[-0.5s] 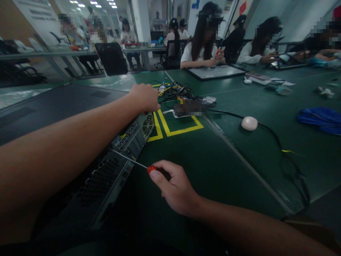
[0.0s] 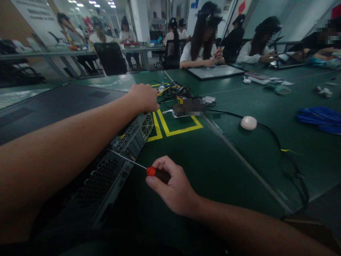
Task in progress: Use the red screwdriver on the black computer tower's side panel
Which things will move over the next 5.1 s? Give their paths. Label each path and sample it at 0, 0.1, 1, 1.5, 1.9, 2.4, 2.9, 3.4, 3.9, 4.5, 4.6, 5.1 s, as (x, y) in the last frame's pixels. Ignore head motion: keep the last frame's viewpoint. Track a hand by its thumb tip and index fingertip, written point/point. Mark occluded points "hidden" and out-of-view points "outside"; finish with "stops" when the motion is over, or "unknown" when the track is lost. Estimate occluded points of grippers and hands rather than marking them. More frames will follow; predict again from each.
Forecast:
right hand: (141, 181)/(152, 174) (142, 181)/(151, 174) (141, 181)/(151, 174) (142, 179)/(150, 175) (144, 173)/(146, 175) (143, 180)/(152, 174) (142, 180)/(152, 174) (143, 179)/(152, 174) (144, 173)/(148, 177) (142, 181)/(151, 175) stops

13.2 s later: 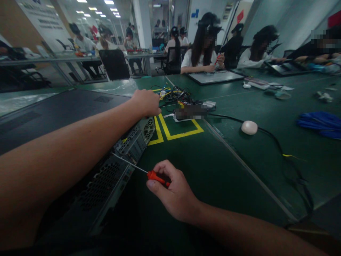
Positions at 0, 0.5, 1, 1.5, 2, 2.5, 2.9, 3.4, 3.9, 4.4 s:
right hand: (143, 184)/(152, 178) (144, 183)/(152, 178) (145, 176)/(147, 179) (143, 186)/(151, 179) (142, 186)/(152, 178) (143, 184)/(151, 179) (146, 174)/(148, 182) (144, 185)/(152, 179) stops

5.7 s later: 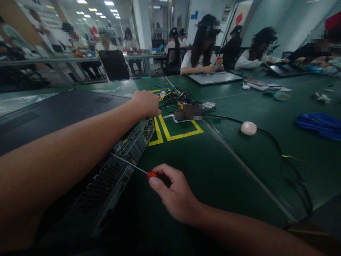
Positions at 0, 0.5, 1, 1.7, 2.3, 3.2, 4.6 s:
right hand: (145, 179)/(149, 182) (144, 187)/(152, 180) (143, 186)/(151, 179) (143, 186)/(151, 179) (145, 180)/(149, 182) (142, 187)/(151, 180) (145, 179)/(148, 183)

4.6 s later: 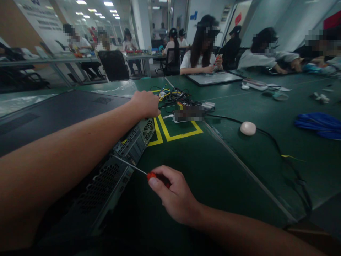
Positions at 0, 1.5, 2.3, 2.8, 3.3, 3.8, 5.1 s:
right hand: (145, 180)/(148, 183) (143, 183)/(150, 180) (143, 186)/(152, 179) (144, 182)/(150, 177) (144, 182)/(149, 179) (142, 188)/(150, 175) (141, 182)/(147, 181)

